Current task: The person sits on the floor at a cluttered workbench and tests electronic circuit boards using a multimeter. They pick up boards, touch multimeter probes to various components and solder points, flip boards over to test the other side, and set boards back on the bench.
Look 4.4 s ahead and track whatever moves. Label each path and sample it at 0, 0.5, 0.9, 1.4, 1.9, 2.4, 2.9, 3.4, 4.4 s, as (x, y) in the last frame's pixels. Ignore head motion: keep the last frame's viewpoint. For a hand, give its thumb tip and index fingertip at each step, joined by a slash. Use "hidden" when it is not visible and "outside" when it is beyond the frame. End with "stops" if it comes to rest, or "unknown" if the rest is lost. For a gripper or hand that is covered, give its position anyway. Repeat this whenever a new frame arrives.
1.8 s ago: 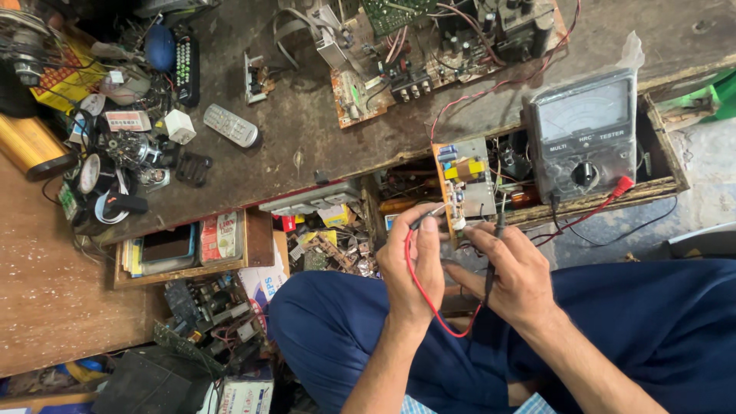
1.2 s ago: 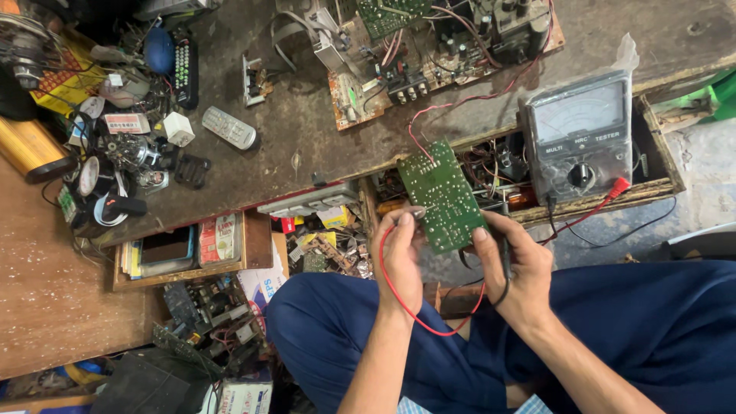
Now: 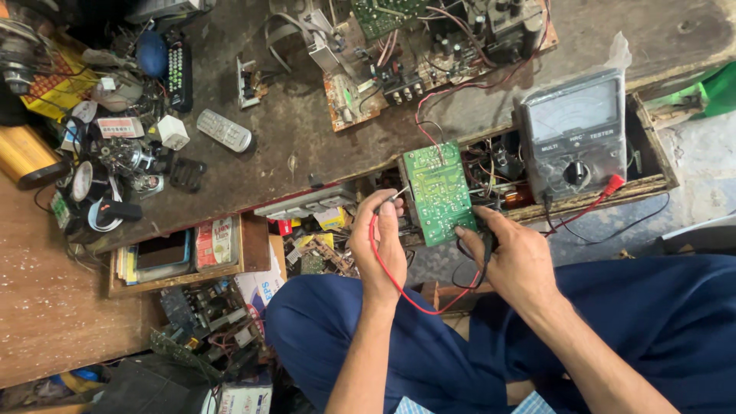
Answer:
small green circuit board: (438, 193) (433, 199) (415, 208) (397, 208) (384, 208) (417, 207) (436, 194) (445, 193) (452, 193)
red-lead multimeter probe: (388, 201) (393, 197) (364, 188) (351, 195) (338, 202) (366, 180) (400, 187) (436, 182) (440, 198)
black multimeter probe: (488, 238) (484, 236) (467, 241) (431, 248) (403, 257) (474, 248) (489, 237) (490, 236) (525, 247)
left hand: (388, 207)/(393, 191) (399, 202)/(397, 185) (367, 190)/(367, 180) (350, 198)/(353, 192) (332, 204)/(338, 199) (367, 184)/(364, 176) (408, 190)/(399, 179) (446, 181)/(434, 169) (454, 200)/(445, 188)
right hand: (460, 235)/(477, 208) (451, 243)/(471, 215) (429, 251)/(445, 224) (404, 272)/(413, 237) (382, 277)/(384, 246) (451, 243)/(453, 224) (473, 222)/(477, 205) (473, 222)/(476, 204) (512, 244)/(520, 225)

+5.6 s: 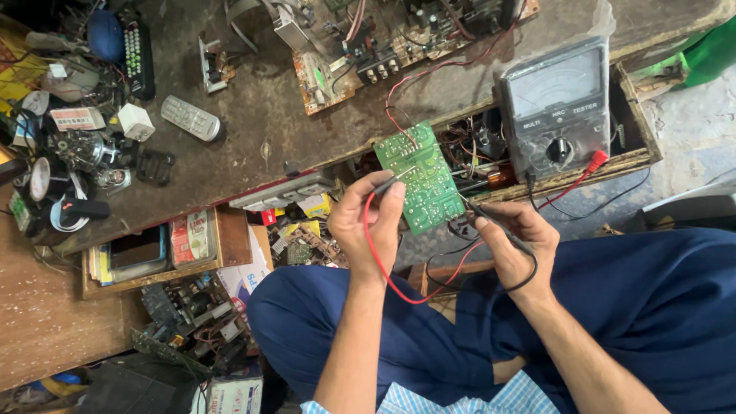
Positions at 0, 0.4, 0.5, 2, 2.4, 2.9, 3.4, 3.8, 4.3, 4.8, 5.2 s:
red-lead multimeter probe: (389, 184) (387, 185) (392, 183) (423, 187) (424, 187) (424, 188) (424, 188) (425, 187) (422, 188) (422, 186) (409, 162)
black multimeter probe: (491, 222) (489, 218) (489, 218) (487, 219) (488, 218) (487, 218) (488, 217) (488, 218) (487, 218) (487, 217) (479, 207)
left hand: (399, 189)/(390, 174) (399, 185)/(396, 174) (409, 182)/(403, 172) (436, 184)/(425, 178) (437, 184)/(426, 178) (437, 185)/(425, 180) (437, 184)/(426, 178) (437, 184)/(426, 180) (436, 186)/(424, 180) (435, 184)/(423, 178) (420, 161)/(409, 155)
right hand: (484, 221)/(486, 209) (485, 221)/(486, 208) (484, 220)/(487, 209) (481, 221)/(484, 207) (481, 218)/(483, 207) (483, 220)/(486, 208) (482, 219)/(486, 207) (482, 219)/(486, 207) (480, 218)/(483, 206) (480, 217)/(482, 205) (471, 205)/(477, 192)

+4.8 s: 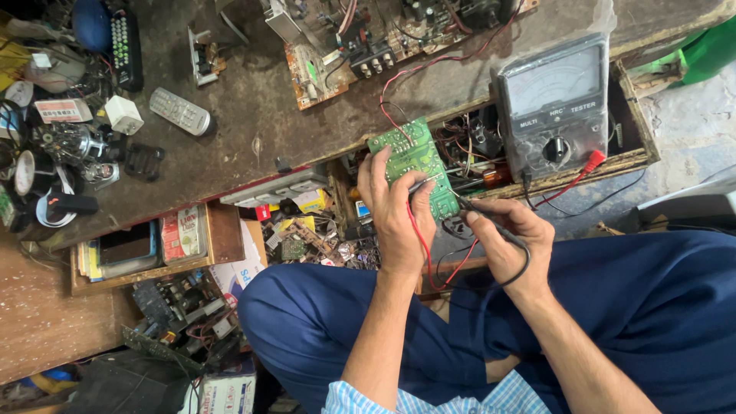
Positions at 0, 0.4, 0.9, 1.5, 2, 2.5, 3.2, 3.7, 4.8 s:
red-lead multimeter probe: (417, 184) (405, 159) (404, 171) (407, 171) (407, 170) (406, 170) (368, 193) (353, 166) (382, 161)
black multimeter probe: (482, 215) (474, 206) (471, 203) (470, 202) (469, 201) (469, 202) (485, 207) (501, 214) (460, 205)
left hand: (431, 182)/(419, 175) (416, 158)/(405, 152) (418, 166)/(407, 159) (421, 169)/(409, 162) (420, 169)/(409, 161) (420, 168)/(408, 160) (377, 192)/(366, 181) (369, 162)/(362, 154) (393, 162)/(384, 141)
right hand: (475, 215)/(478, 203) (466, 203)/(473, 190) (460, 197)/(466, 183) (457, 197)/(463, 182) (457, 196)/(462, 182) (458, 196)/(461, 181) (478, 209)/(484, 195) (493, 216)/(498, 202) (447, 205)/(451, 192)

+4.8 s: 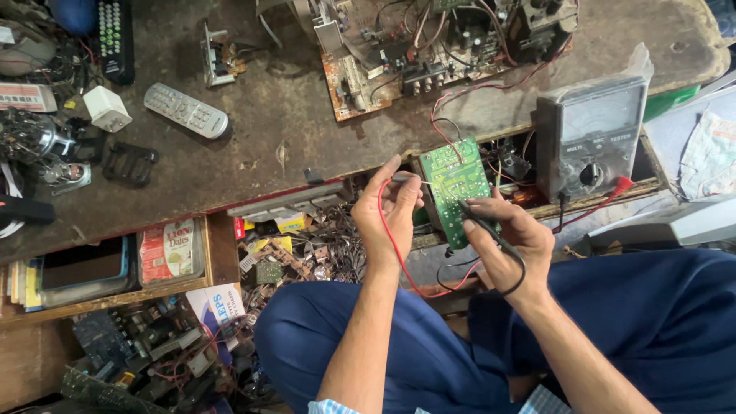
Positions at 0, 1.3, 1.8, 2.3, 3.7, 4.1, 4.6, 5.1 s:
red-lead multimeter probe: (403, 179) (406, 183) (400, 186) (396, 188) (403, 183) (403, 183) (400, 181) (421, 220)
black multimeter probe: (484, 224) (470, 231) (465, 231) (466, 230) (470, 221) (469, 221) (506, 221) (519, 249)
left hand: (415, 181)/(404, 160) (421, 178)/(416, 178) (413, 183)/(410, 181) (409, 184)/(406, 182) (416, 181)/(411, 178) (416, 180)/(411, 179) (413, 178)/(409, 176) (435, 222)/(429, 211)
right hand: (469, 225)/(476, 211) (455, 225)/(465, 221) (450, 227)/(459, 221) (449, 224)/(459, 220) (454, 223)/(461, 213) (454, 222)/(461, 213) (490, 218)/(499, 211) (508, 247)/(516, 239)

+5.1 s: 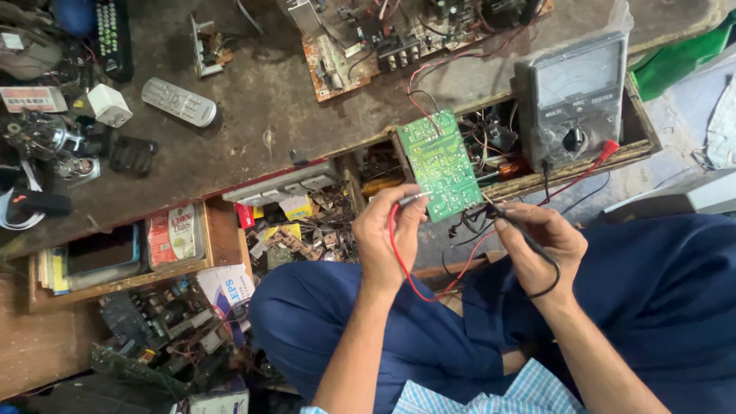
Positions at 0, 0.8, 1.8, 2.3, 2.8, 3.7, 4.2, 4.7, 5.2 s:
red-lead multimeter probe: (409, 199) (425, 215) (436, 182) (441, 192) (439, 193) (427, 188) (426, 187) (425, 187) (445, 216)
black multimeter probe: (513, 224) (501, 224) (498, 216) (493, 214) (493, 214) (489, 217) (487, 217) (484, 216) (482, 212)
left hand: (423, 200)/(417, 189) (434, 215)/(429, 202) (443, 182)/(442, 164) (445, 186)/(447, 169) (440, 185)/(447, 167) (435, 190)/(447, 169) (435, 191)/(446, 168) (435, 190)/(444, 167) (450, 208)/(451, 190)
right hand: (502, 224)/(509, 214) (490, 220)/(496, 213) (486, 214)/(494, 204) (484, 214)/(492, 206) (484, 213)/(492, 205) (477, 212)/(483, 205) stops

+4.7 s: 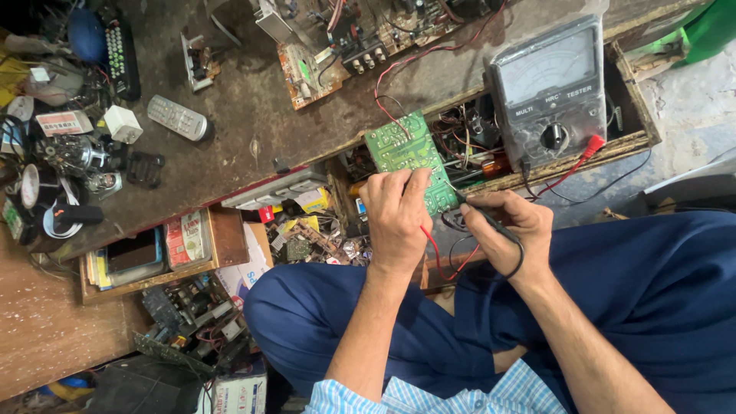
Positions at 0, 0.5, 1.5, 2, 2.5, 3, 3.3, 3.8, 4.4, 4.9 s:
red-lead multimeter probe: (411, 186) (431, 215) (435, 200) (434, 209) stops
black multimeter probe: (478, 212) (476, 207) (476, 202) (480, 194) stops
left hand: (422, 187)/(428, 165) (439, 206)/(436, 189) (435, 210)/(436, 189) (439, 209)/(438, 188) stops
right hand: (469, 207)/(473, 200) (470, 206)/(478, 199) (462, 199)/(468, 186) (473, 193)/(474, 184) stops

